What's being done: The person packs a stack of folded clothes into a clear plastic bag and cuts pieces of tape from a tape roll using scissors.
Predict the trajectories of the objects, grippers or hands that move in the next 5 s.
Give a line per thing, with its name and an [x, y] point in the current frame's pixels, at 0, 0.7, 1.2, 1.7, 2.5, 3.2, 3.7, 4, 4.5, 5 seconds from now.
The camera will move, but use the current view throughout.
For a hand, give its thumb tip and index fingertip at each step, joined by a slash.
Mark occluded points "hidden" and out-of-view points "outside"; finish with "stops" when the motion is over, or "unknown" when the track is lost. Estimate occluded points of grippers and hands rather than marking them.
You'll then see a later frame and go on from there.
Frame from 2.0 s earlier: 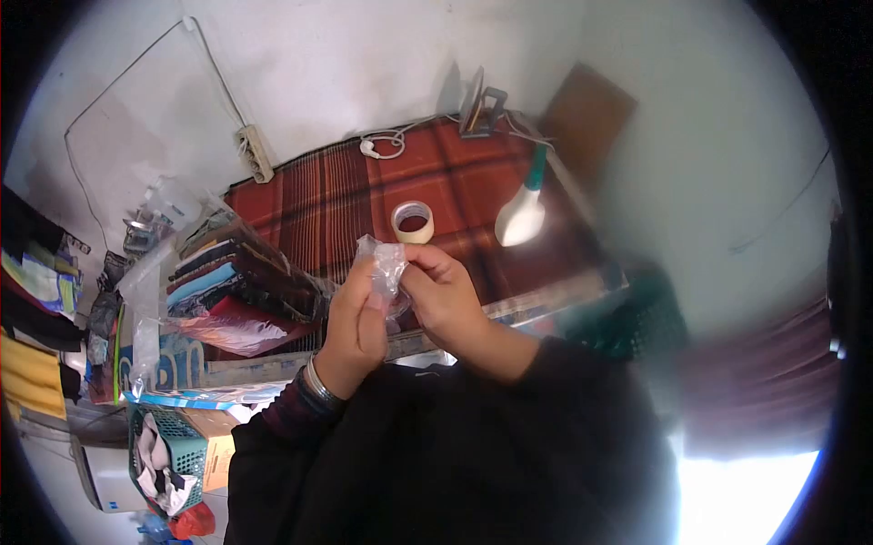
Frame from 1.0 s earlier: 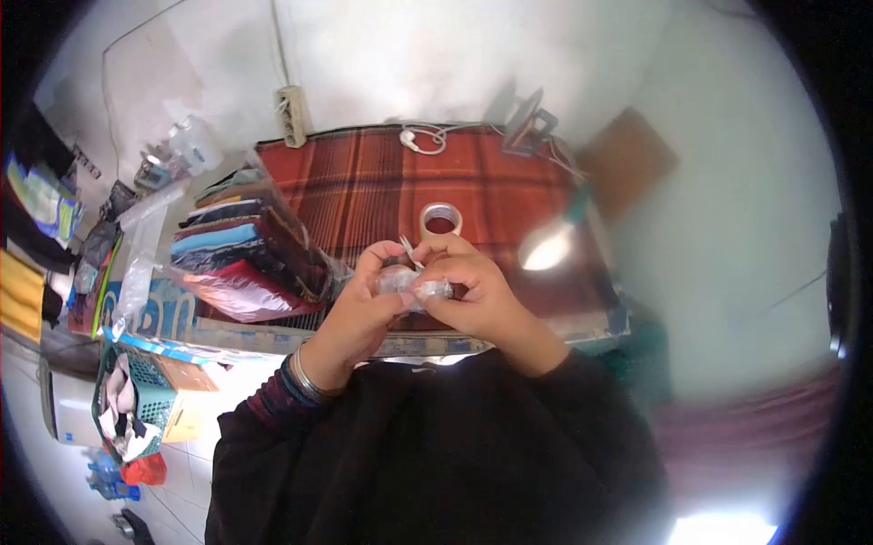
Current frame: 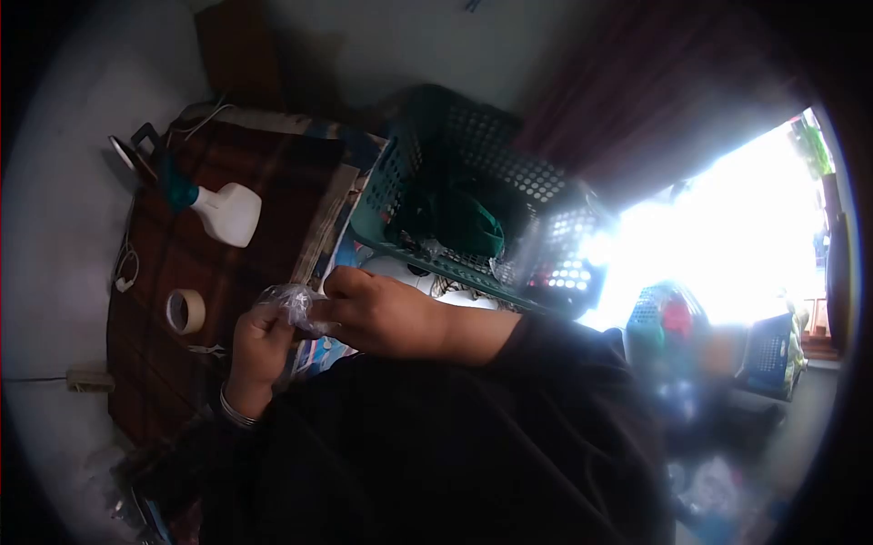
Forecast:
white spray bottle with green trigger: [222, 211] [222, 211] [222, 211] [222, 211] [74, 499] [74, 442] [192, 222] stops
roll of clear tape: [186, 311] [186, 311] [186, 311] [186, 311] [186, 311] [186, 311] [186, 311] [184, 309] [164, 384] [178, 398]
left hand: [283, 305]/[300, 300] [246, 374]/[257, 367] outside outside/[219, 543] outside outside outside [191, 494]/[188, 485] [175, 417]/[160, 402] [208, 438]/[189, 427]
right hand: [338, 333]/[314, 316] [509, 242]/[513, 191] [200, 312]/[208, 296] [185, 324]/[186, 308] unknown

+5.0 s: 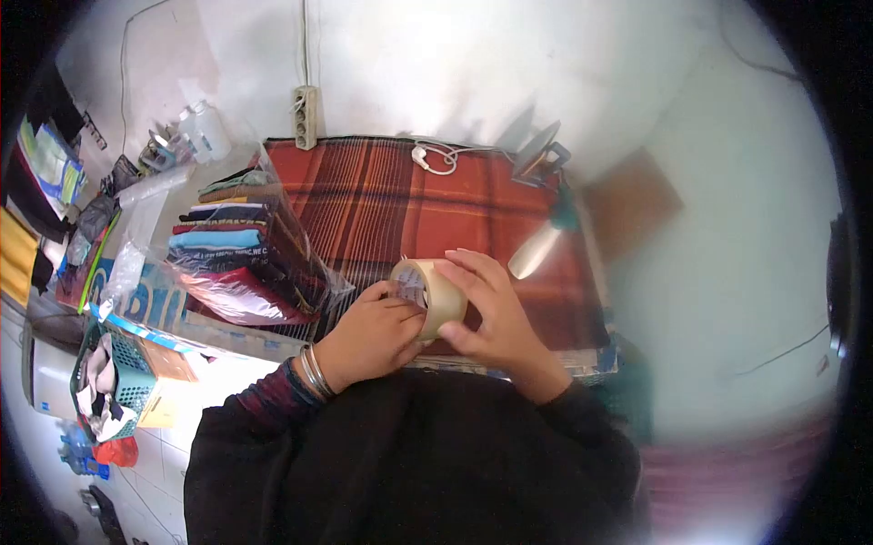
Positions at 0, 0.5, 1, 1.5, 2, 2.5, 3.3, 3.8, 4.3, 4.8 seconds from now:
roll of clear tape: [428, 297] [416, 301] [422, 301] [414, 302] [414, 336] [401, 354] [416, 327] [410, 334] [409, 335] [397, 351]
left hand: [418, 348]/[423, 325] [428, 345]/[406, 329] [435, 343]/[432, 317] [423, 335]/[429, 305] [409, 354]/[400, 346] [384, 364]/[393, 360] [374, 285]/[407, 282] [380, 295]/[408, 291] [378, 293]/[405, 300] [376, 304]/[394, 325]
right hand: [446, 321]/[443, 267] [429, 334]/[428, 289] [436, 319]/[431, 287] [421, 315]/[413, 272] [429, 322]/[412, 288] [418, 348]/[397, 323] [413, 318]/[415, 293] [414, 325]/[422, 302] [410, 325]/[419, 304] [421, 331]/[412, 318]

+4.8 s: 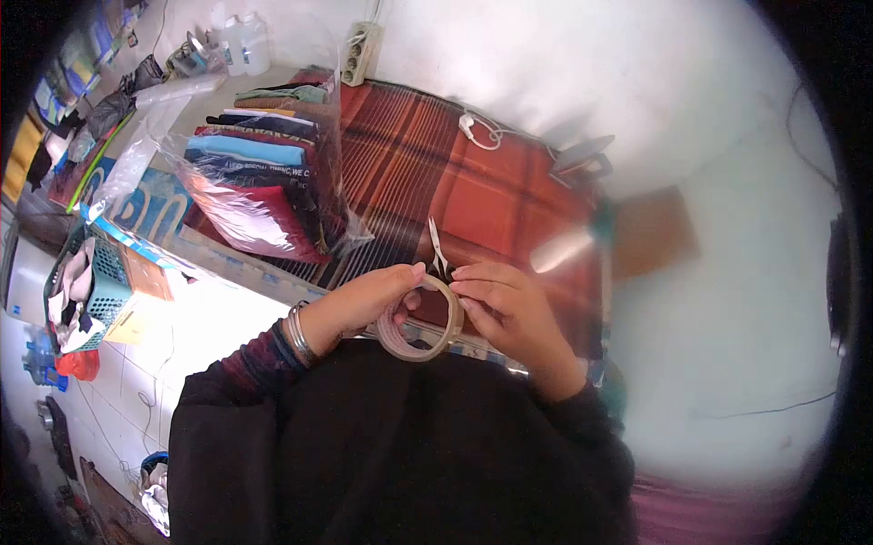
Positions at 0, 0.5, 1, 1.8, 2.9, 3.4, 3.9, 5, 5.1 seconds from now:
roll of clear tape: [419, 317] [417, 326] [431, 332] [433, 340] [413, 292] [346, 322] [254, 377] [411, 299] [415, 295]
left hand: [419, 264]/[428, 291] [424, 275]/[432, 304] [429, 274]/[432, 315] [419, 273]/[438, 300] [420, 272]/[421, 263] [344, 315]/[349, 274] [198, 356]/[230, 325] [393, 263]/[416, 248] [400, 260]/[422, 245]
right hand: [466, 305]/[461, 289] [464, 319]/[463, 304] [477, 315]/[470, 287] [470, 329]/[477, 318] [422, 281]/[412, 252] [359, 299]/[355, 288] [277, 342]/[277, 333] [420, 262]/[424, 256] [423, 261]/[427, 253]

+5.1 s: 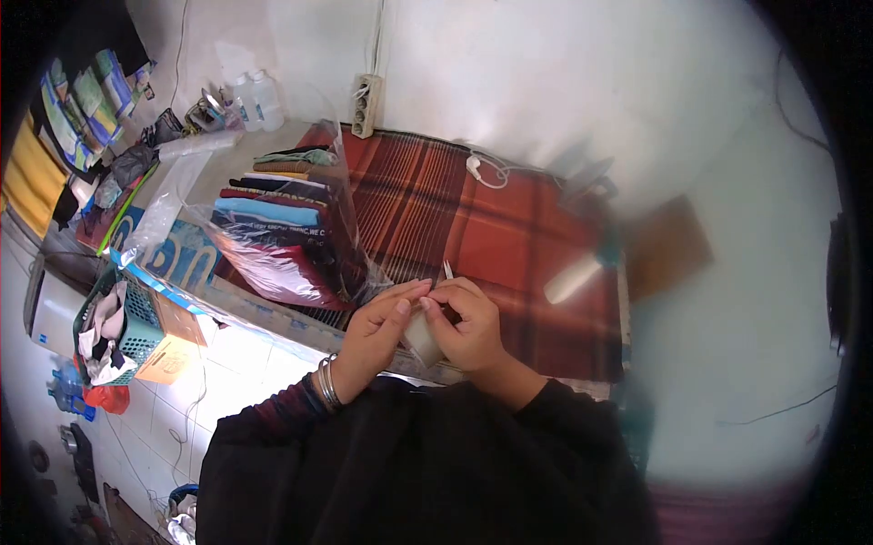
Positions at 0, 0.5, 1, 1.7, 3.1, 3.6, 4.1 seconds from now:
roll of clear tape: [423, 334] [376, 332] [345, 365] [460, 336] [327, 404] [464, 368] [502, 354]
black-handled scissors: [449, 271] [449, 271] [449, 271] [449, 271] [464, 327] [554, 347] [542, 331]
left hand: [407, 304]/[427, 290] [350, 294]/[377, 285] [304, 325]/[338, 326] [325, 253]/[422, 248] [240, 296]/[347, 317] [419, 231]/[504, 315] [454, 236]/[527, 314]
right hand: [427, 304]/[430, 297] [389, 318]/[397, 314] [355, 357]/[369, 345] [459, 351]/[458, 345] [475, 351]/[481, 339] [593, 395]/[604, 353] [592, 356]/[598, 319]

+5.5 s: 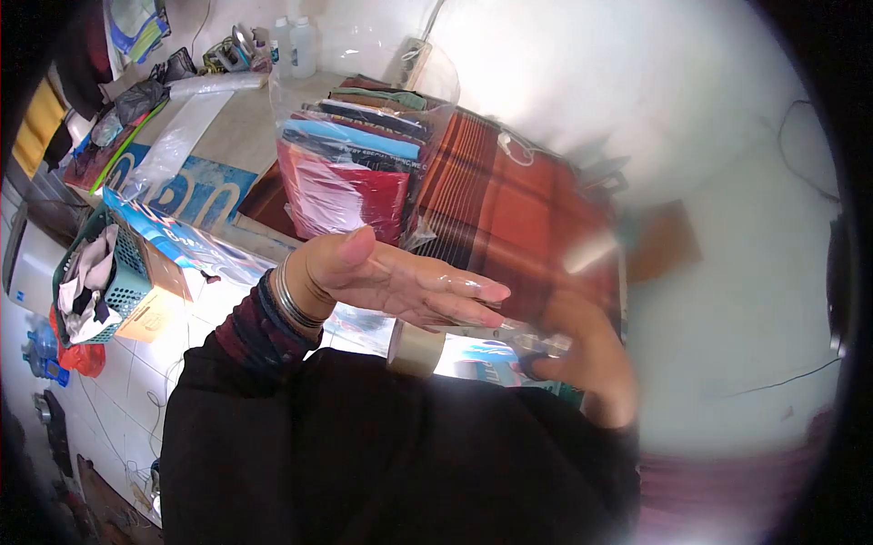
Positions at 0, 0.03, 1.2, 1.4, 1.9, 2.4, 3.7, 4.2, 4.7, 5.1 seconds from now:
roll of clear tape: [415, 349] [420, 346] [604, 242] [598, 237] [572, 233] [501, 251] [467, 312] [564, 280] [555, 256] [554, 278]
black-handled scissors: [511, 335] [514, 334] [599, 278] [591, 270] [569, 268] [527, 293] [497, 340] [593, 319] [572, 285] [572, 285]
small piece of clear tape: [461, 283] [467, 282] [618, 209] [614, 206] [597, 198] [538, 206] [518, 256] [577, 220] [557, 194] [552, 214]
left hand: [361, 215]/[497, 291] [369, 215]/[502, 291] [555, 142]/[621, 223] [534, 138]/[617, 221] [505, 128]/[600, 216] [455, 136]/[557, 227] [438, 196]/[530, 271] [530, 171]/[579, 223] [517, 168]/[557, 198] [527, 203]/[548, 217]
right hand: [537, 361]/[548, 329] [538, 360]/[549, 329] [622, 304]/[627, 268] [615, 296]/[620, 259] [593, 290]/[602, 262] [550, 315]/[555, 279] [537, 356]/[542, 312] [619, 341]/[619, 307] [563, 260]/[558, 247] [535, 256]/[530, 261]

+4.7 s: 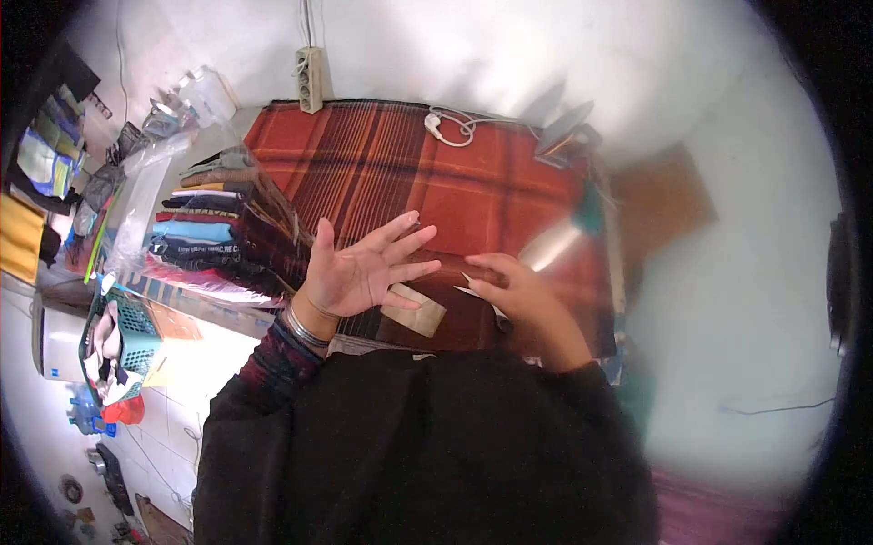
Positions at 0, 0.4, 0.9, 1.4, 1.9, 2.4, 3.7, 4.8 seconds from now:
roll of clear tape: [413, 311] [437, 328] [459, 334] [479, 339] [473, 345] [487, 348] [466, 349] [476, 350]
small piece of clear tape: [408, 218] [424, 238] [442, 237] [482, 252] [490, 265] [488, 255] [470, 260] hidden
left hand: [320, 213]/[420, 218] [359, 247]/[434, 237] [376, 242]/[444, 234] [421, 245]/[482, 247] [430, 259]/[491, 261] [435, 255]/[485, 249] [419, 262]/[474, 256] [425, 264]/[471, 258]
right hand: [473, 285]/[474, 264] [440, 283]/[443, 287] [624, 358]/[625, 360] [619, 374]/[631, 374] [487, 292]/[478, 279] [624, 343]/[621, 344] [465, 271]/[462, 261] [619, 348]/[627, 351]

